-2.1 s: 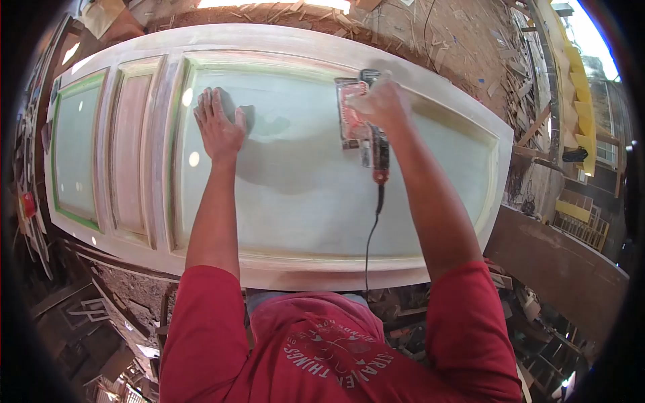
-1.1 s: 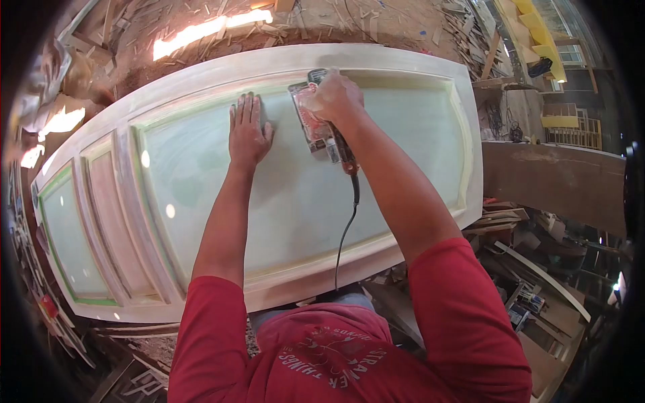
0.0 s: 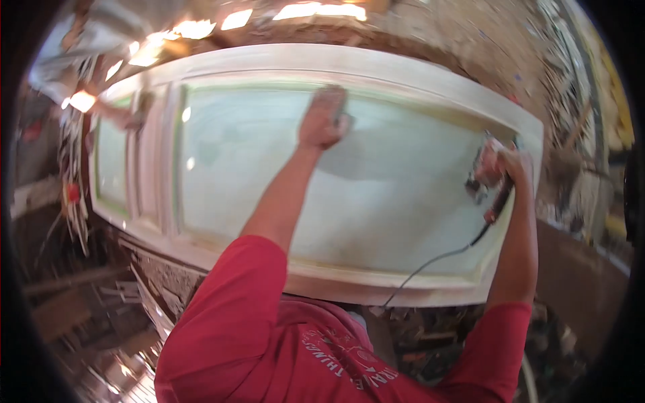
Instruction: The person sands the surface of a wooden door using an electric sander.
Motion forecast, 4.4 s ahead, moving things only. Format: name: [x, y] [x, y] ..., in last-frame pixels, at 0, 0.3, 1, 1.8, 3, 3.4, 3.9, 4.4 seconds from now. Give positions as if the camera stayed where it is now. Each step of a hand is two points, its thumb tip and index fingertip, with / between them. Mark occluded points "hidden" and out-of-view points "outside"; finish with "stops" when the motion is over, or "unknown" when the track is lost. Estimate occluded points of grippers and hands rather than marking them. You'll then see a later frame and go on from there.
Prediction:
red and black electric sander: [491, 171] [450, 164] [257, 135] [189, 123] [200, 167] [197, 127] [209, 121] [206, 113]
left hand: [342, 117]/[343, 92] [349, 120]/[346, 95] [209, 125]/[190, 107] [187, 181]/[179, 164] [189, 125]/[200, 135] [185, 81]/[193, 89] [184, 79]/[195, 88] [180, 77]/[192, 81]
right hand: [491, 154]/[506, 154] [448, 143]/[480, 138] [241, 123]/[266, 96] [174, 118]/[188, 89] [188, 172]/[195, 153] [171, 123]/[179, 108] [191, 119]/[195, 99] [190, 112]/[189, 96]

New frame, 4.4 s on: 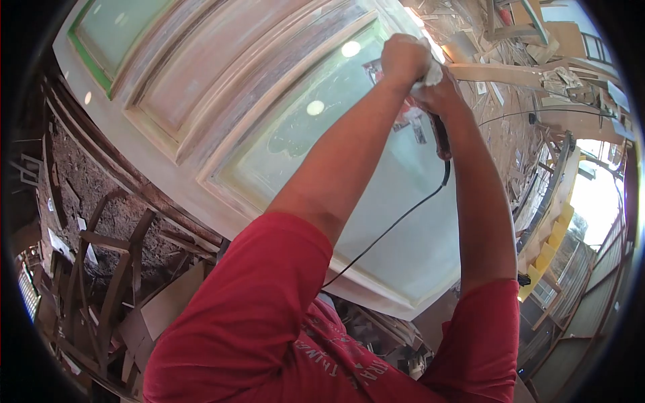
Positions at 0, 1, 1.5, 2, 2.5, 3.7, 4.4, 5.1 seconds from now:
red and black electric sander: [412, 105] [432, 117] [411, 79] [426, 96] [408, 75] [420, 94] [404, 76] [448, 142]
left hand: [423, 39]/[416, 50] [442, 57]/[436, 69] [413, 9]/[405, 20] [436, 43]/[430, 55] [405, 8]/[402, 23] [431, 40]/[427, 52] [400, 9]/[396, 20] [471, 109]/[463, 119]
right hand: [405, 87]/[409, 65] [422, 101]/[427, 82] [399, 59]/[404, 37] [418, 91]/[423, 63] [402, 68]/[404, 40] [416, 88]/[421, 62] [394, 60]/[400, 38] [445, 145]/[458, 123]

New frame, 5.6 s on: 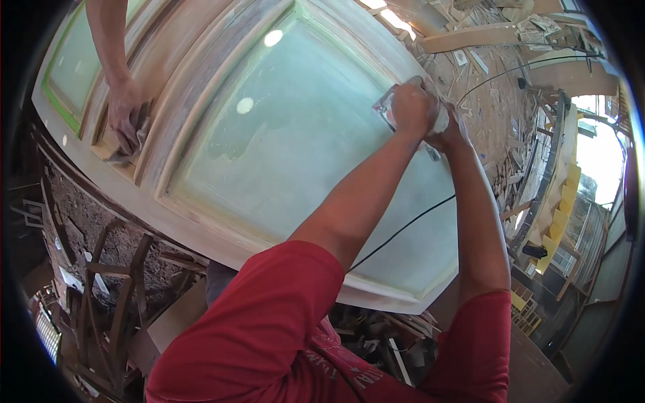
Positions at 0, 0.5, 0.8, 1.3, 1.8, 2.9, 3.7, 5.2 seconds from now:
red and black electric sander: [411, 121] [351, 63] [325, 48] [373, 83] [429, 153] [347, 68] [345, 65] [379, 98]
left hand: [427, 78]/[423, 91] outside/[345, 12] outside [374, 22]/[376, 37] [449, 116]/[443, 124] [345, 3]/[347, 20] [341, 3]/[342, 22] [391, 39]/[378, 51]
right hand: [414, 132]/[426, 103] [340, 52]/[351, 30] [305, 24]/[313, 7] [368, 72]/[376, 54] [426, 166]/[446, 134] [341, 54]/[351, 36] [336, 55]/[348, 32] [375, 90]/[384, 74]

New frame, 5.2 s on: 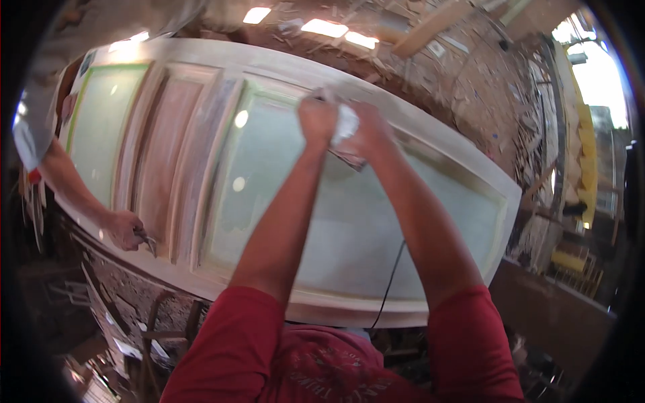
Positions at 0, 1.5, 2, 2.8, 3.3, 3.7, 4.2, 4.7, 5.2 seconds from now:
red and black electric sander: [341, 143] [486, 222] [451, 206] [297, 208] [334, 218] [434, 223] [470, 239] [407, 255] [300, 249]
left hand: [330, 85]/[327, 99] [335, 137]/[327, 114] [346, 150]/[338, 118] [259, 208]/[259, 185] [344, 215]/[335, 195] [442, 221]/[446, 201] [476, 242]/[489, 216] [412, 255]/[431, 224] [283, 251]/[315, 225]
right hand: [334, 139]/[338, 119] [495, 208]/[504, 209] [458, 189]/[468, 187] [275, 183]/[297, 169] [417, 287]/[425, 287] [427, 292]/[442, 292] [427, 295]/[442, 292] [422, 292]/[437, 289] [425, 290]/[443, 290]

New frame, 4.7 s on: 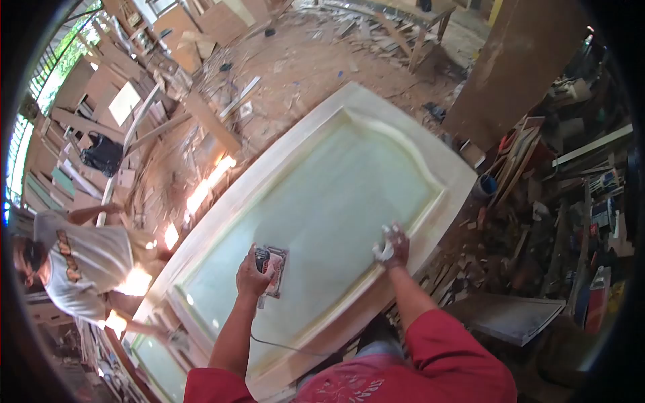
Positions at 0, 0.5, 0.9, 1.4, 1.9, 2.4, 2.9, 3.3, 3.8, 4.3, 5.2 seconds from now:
red and black electric sander: [268, 270] [235, 324] [264, 265] [322, 181] [331, 176] [326, 269] [311, 227] [285, 189] [300, 262] [284, 281] [270, 256]
left hand: [272, 265]/[254, 243] [232, 331]/[221, 309] [253, 277]/[257, 249] [321, 187]/[325, 162] [335, 169]/[326, 151] [327, 279]/[315, 252] [311, 224]/[296, 205] [287, 180]/[274, 165] [300, 267]/[284, 244] [285, 289]/[267, 268] [273, 259]/[255, 244]

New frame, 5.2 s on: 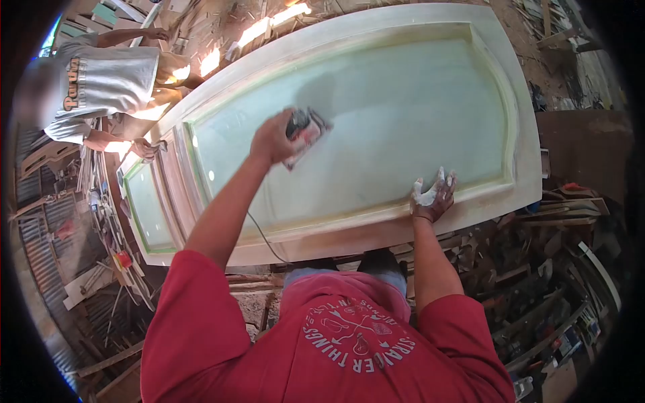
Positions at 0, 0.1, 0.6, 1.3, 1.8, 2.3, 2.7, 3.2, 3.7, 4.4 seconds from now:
red and black electric sander: [303, 133] [304, 157] [297, 173] [322, 70] [372, 61] [277, 94] [225, 135] [269, 92] [398, 56] [408, 73]
left hand: [305, 138]/[292, 111] [305, 166]/[292, 147] [298, 186]/[284, 174] [328, 68]/[322, 51] [387, 64]/[383, 42] [274, 93]/[271, 77] [218, 137]/[212, 124] [260, 94]/[261, 76] [413, 56]/[403, 35] [422, 67]/[407, 50]

